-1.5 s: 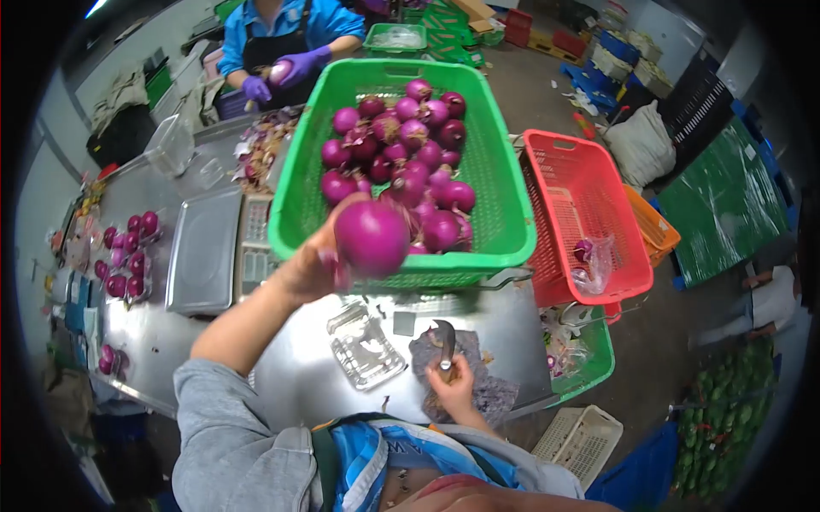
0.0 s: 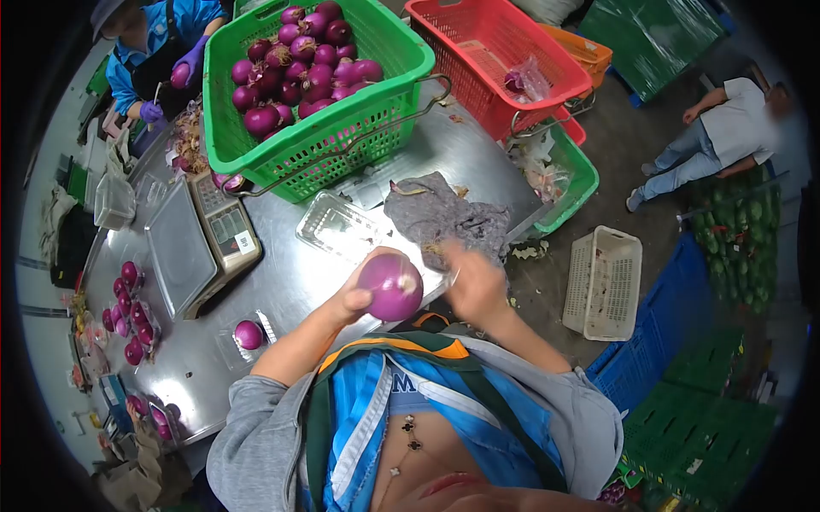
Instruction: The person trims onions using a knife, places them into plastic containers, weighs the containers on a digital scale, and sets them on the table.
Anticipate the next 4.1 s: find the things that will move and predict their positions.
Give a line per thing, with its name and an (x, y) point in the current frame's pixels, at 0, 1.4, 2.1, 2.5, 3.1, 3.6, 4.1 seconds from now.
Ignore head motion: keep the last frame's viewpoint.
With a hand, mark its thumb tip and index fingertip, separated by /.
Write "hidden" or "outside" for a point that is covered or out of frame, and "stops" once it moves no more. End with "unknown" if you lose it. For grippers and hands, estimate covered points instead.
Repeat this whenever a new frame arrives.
curved knife with wooden handle: (448, 273) (438, 267) (336, 289) (305, 296) (215, 282) (198, 256) (234, 330)
red onion: (389, 287) (370, 263) (266, 309) (234, 346) (194, 325) (176, 252) (176, 252)
red onion: (249, 334) (249, 334) (249, 334) (249, 334) (211, 320) (186, 269) (186, 269)
clear plastic container: (247, 340) (247, 340) (247, 340) (247, 340) (195, 321) (181, 263) (181, 263)
left hand: (370, 296)/(403, 260) (377, 297)/(356, 229) (280, 318)/(247, 297) (244, 359)/(220, 336) (172, 342)/(171, 330) (148, 279)/(145, 273) (169, 337)/(168, 333)
right hand: (440, 279)/(446, 244) (417, 278)/(423, 237) (468, 209)/(475, 187) (315, 313)/(305, 297) (217, 304)/(216, 296) (199, 276)/(202, 257) (243, 335)/(236, 328)

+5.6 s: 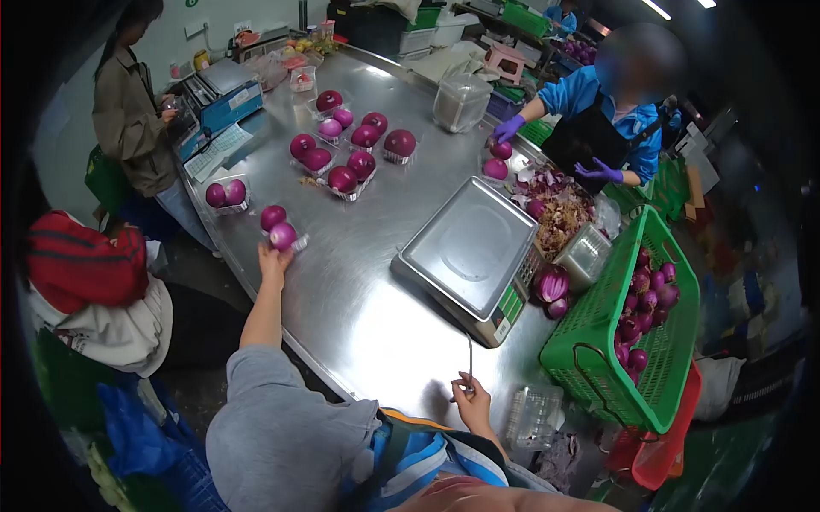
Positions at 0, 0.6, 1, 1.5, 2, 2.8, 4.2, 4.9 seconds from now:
curved knife with wooden handle: (470, 369) (461, 382) (462, 362) (496, 397) (541, 476) (574, 477) (519, 508) (540, 510)
red onion: (273, 218) (257, 192) stops
red onion: (282, 236) (269, 207) stops
clear plastic container: (282, 233) (267, 205) stops
large red onion: hidden hidden hidden hidden hidden hidden (526, 499) (544, 503)
left hand: (279, 250)/(263, 239) (317, 195)/(316, 180) (323, 200)/(324, 194) (424, 433)/(442, 433) (636, 360)/(651, 351) (605, 317)/(607, 315) outside/(537, 485) outside/(558, 481)
right hand: (454, 386)/(459, 374) (444, 396)/(449, 387) (446, 375)/(451, 368) (473, 398)/(479, 391) (521, 475)/(521, 468) (559, 479)/(560, 474) outside/(545, 507) outside/(562, 510)

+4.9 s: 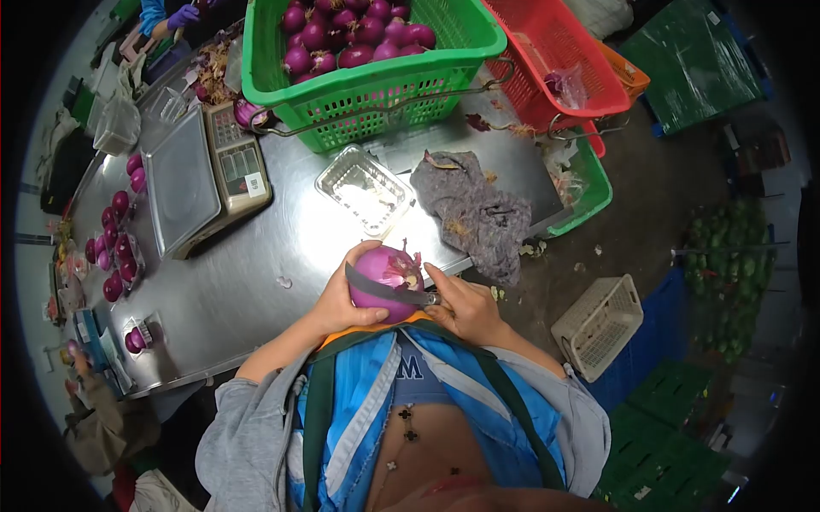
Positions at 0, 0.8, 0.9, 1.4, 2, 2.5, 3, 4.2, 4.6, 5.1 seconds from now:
curved knife with wooden handle: (397, 293) (455, 245) (440, 270) (459, 201) (384, 289) (380, 304) (468, 230) hidden (445, 232) (445, 232)
large red onion: (384, 284) (389, 276) (381, 267) (399, 263) (363, 289) (350, 296) (334, 303) (170, 206) stops
clear plastic container: hidden hidden hidden hidden hidden hidden hidden (346, 198) (230, 319) (230, 319)
left hand: (387, 316)/(378, 244) (392, 319)/(386, 240) (388, 303)/(370, 229) (396, 300)/(355, 230) (371, 338)/(350, 242) (312, 308)/(360, 248) (291, 267)/(372, 278) (170, 288)/(157, 288) (151, 286)/(138, 288) (143, 250)/(128, 253)
right hand: (424, 310)/(433, 265) (417, 284)/(418, 266) (413, 299)/(417, 289) (457, 257)/(404, 242) (400, 313)/(406, 252) (402, 325)/(403, 261) (457, 244)/(468, 222) (354, 231)/(357, 232) (229, 349)/(189, 347) (240, 494)/outside

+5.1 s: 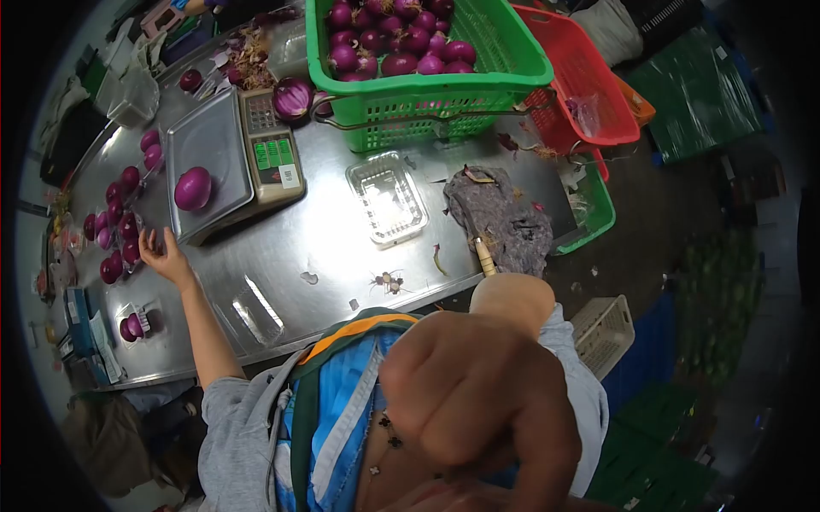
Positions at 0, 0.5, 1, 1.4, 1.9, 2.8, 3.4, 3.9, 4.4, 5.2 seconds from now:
curved knife with wooden handle: (480, 246) (480, 246) (480, 246) (480, 246) (480, 246) (480, 246) (480, 246) (480, 246) (466, 229) (463, 227)
large red onion: (193, 188) (193, 188) (193, 188) (193, 188) (193, 188) (198, 185) (242, 301) (163, 329) (156, 336) (156, 336)
clear plastic container: (252, 311) (252, 311) (252, 311) (252, 311) (252, 311) (252, 311) (252, 311) (168, 332) (161, 337) (161, 337)
left hand: (164, 228)/(145, 229) (170, 239)/(152, 240) (179, 246)/(161, 246) (187, 254)/(168, 254) (189, 255)/(171, 254) (205, 189)/(167, 183) (254, 308)/(219, 300) (170, 326)/(148, 336) (272, 268)/(269, 256) (357, 249)/(351, 255)
right hand: (456, 485)/outside (465, 492)/outside (390, 323)/(364, 281) (397, 285)/(394, 269) (396, 294)/(388, 278) (393, 300)/(382, 282) (376, 299)/(367, 285) (359, 326)/(352, 317) (464, 251)/(479, 232) (451, 237)/(459, 229)

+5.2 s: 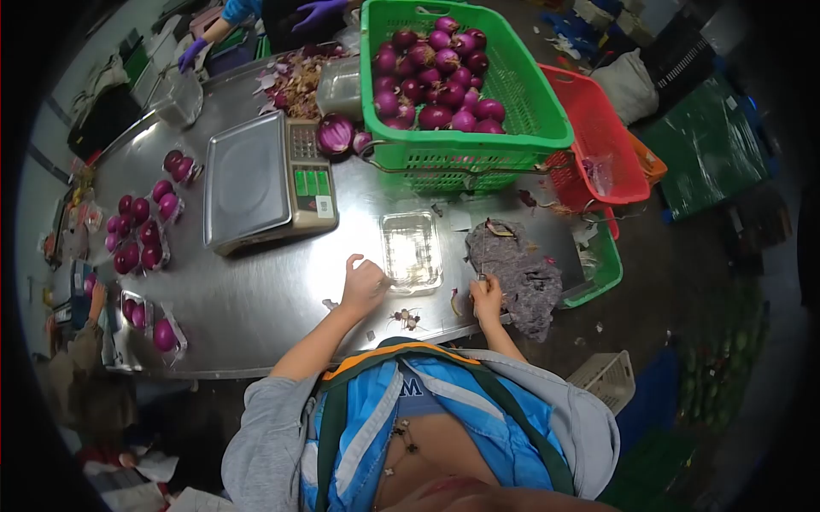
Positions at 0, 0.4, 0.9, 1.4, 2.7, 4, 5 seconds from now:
curved knife with wooden handle: (483, 273) (378, 273) (336, 282) (344, 287) (522, 255) (543, 234) (509, 293)
clear plastic container: (410, 253) (362, 324) (229, 308) (198, 324) stops
clear plastic container: hidden (360, 327) (232, 321) hidden hidden (283, 301) (283, 301)
large red onion: hidden hidden hidden hidden hidden (507, 205) (505, 290)
left hand: (388, 283)/(383, 286) (332, 341)/(329, 346) (255, 353)/(228, 342) (286, 354)/(278, 348) (466, 92)/(470, 67) (501, 205)/(488, 194) (504, 300)/(495, 268)
right hand: (471, 281)/(478, 275) (373, 300)/(374, 283) (336, 304)/(336, 297) (334, 286)/(331, 288) (512, 255)/(510, 256) (546, 240)/(543, 227) (522, 311)/(534, 265)

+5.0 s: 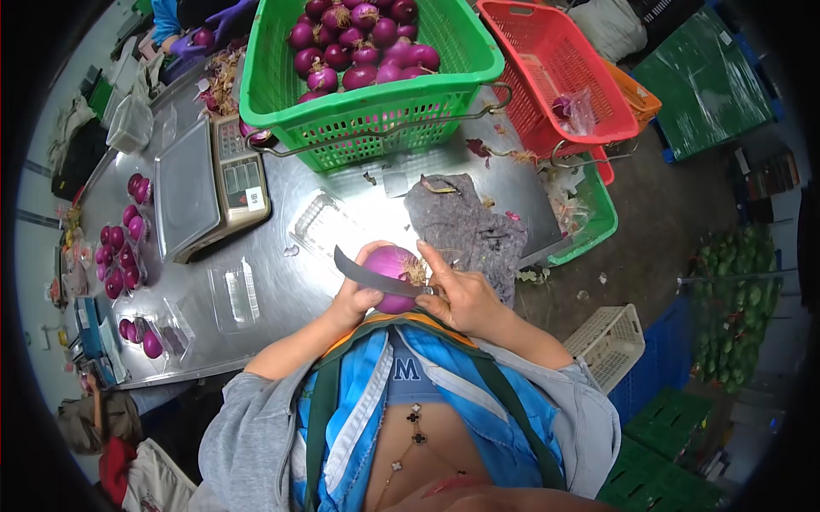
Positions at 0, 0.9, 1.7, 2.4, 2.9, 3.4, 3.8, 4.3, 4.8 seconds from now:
curved knife with wooden handle: (388, 283) (460, 234) (393, 291) (417, 227) (407, 235) (424, 246) (465, 207) (470, 211) (471, 212)
large red onion: (392, 278) (400, 251) (387, 276) (321, 262) (232, 264) (241, 316) stops
dark red onion: hidden hidden hidden hidden hidden hidden (409, 65) (420, 82) (412, 90)
left hand: (381, 293)/(391, 247) (347, 294)/(387, 220) (391, 319)/(379, 243) (349, 283)/(282, 263) (245, 279)/(198, 264) (217, 271)/(200, 254) (360, 67)/(366, 43) (412, 92)/(424, 64) (324, 129)/(350, 101)
right hand: (414, 304)/(423, 242) (414, 292)/(427, 228) (410, 322)/(417, 249) (394, 269)/(395, 233) (400, 236)/(415, 211) (417, 258)/(424, 241) (452, 231)/(471, 207) (458, 233)/(470, 224) (457, 231)/(468, 220)

